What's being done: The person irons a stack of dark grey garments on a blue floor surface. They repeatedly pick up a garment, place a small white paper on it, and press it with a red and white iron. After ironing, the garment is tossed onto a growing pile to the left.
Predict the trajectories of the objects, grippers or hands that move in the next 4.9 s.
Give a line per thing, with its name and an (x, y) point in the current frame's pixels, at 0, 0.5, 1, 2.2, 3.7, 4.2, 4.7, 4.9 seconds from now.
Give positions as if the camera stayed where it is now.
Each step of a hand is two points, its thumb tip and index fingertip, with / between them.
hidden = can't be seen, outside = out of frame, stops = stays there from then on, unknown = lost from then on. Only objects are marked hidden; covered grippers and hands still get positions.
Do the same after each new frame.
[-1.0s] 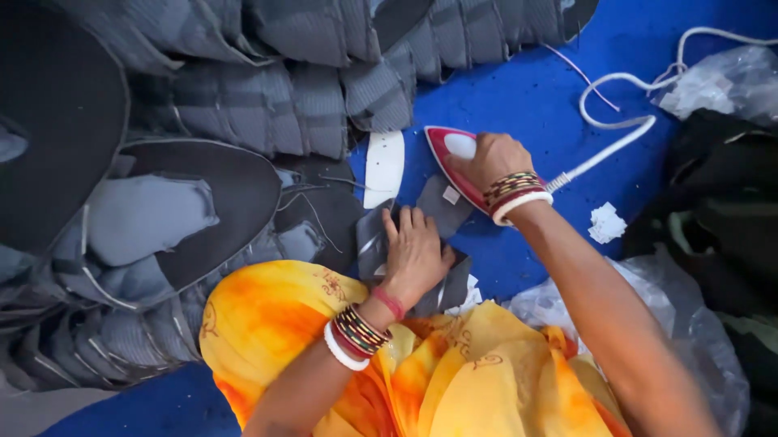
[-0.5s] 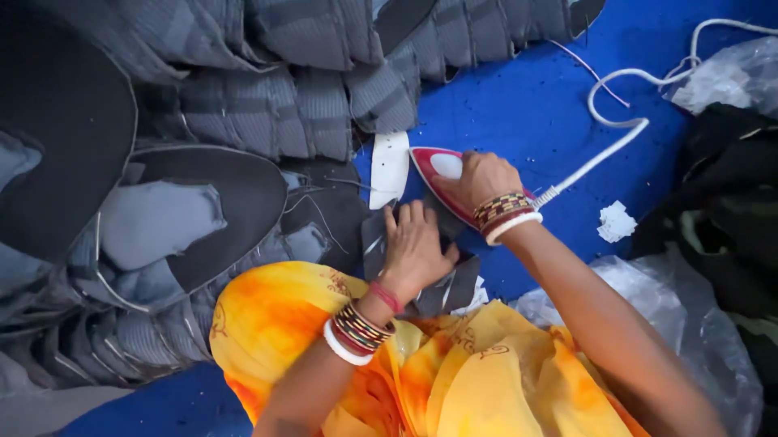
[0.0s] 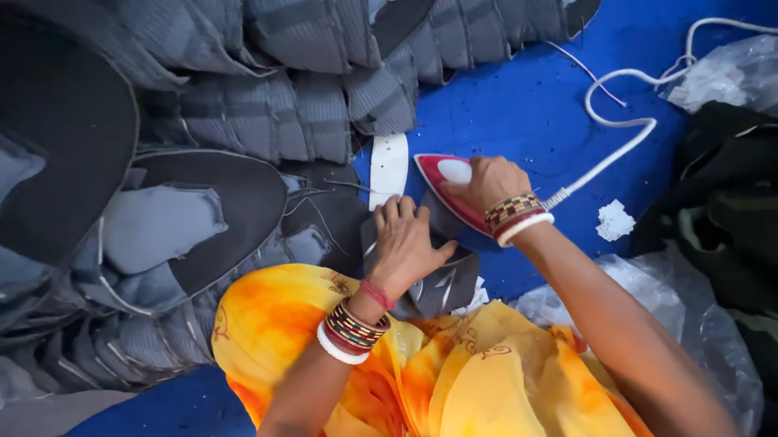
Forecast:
red and white iron: (462, 188) (571, 120) (572, 138) stops
dark grey fabric shoe upper: (423, 261) (407, 234) hidden hidden hidden hidden hidden hidden
dark grey fabric shoe upper: hidden hidden hidden (437, 132) (451, 231) (444, 231) (437, 237) (435, 237)
small white paper label: hidden hidden hidden hidden hidden hidden (561, 212) (500, 209)
left hand: (452, 244)/(422, 215) (381, 198)/(380, 161) (1, 325)/(21, 191) (354, 147)/(373, 111) (456, 254)/(471, 216) (460, 255)/(462, 217) (466, 255)/(459, 217) (468, 255)/(467, 211)
right hand: (442, 182)/(472, 173) (625, 121)/(591, 119) (615, 157)/(606, 152) (462, 146)/(491, 168) (551, 252)/(544, 243) (624, 226)/(628, 221) (571, 218)/(570, 212) (512, 207)/(508, 202)

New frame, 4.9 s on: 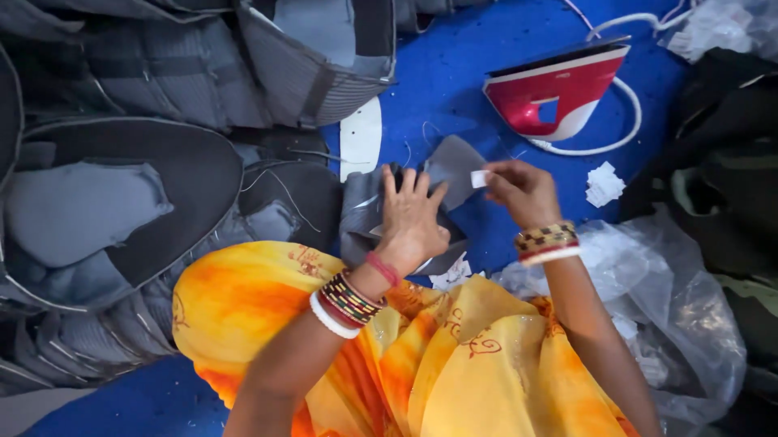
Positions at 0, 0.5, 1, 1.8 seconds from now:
red and white iron: (557, 95) (557, 95) (557, 95) (541, 83)
small white paper label: (479, 178) (470, 171) (462, 162) (461, 164)
left hand: (443, 231)/(442, 183) (441, 227)/(446, 175) (444, 226)/(452, 169) (445, 221)/(452, 168)
right hand: (492, 176)/(487, 171) (474, 167)/(467, 160) (466, 160)/(463, 150) (541, 101)/(550, 90)

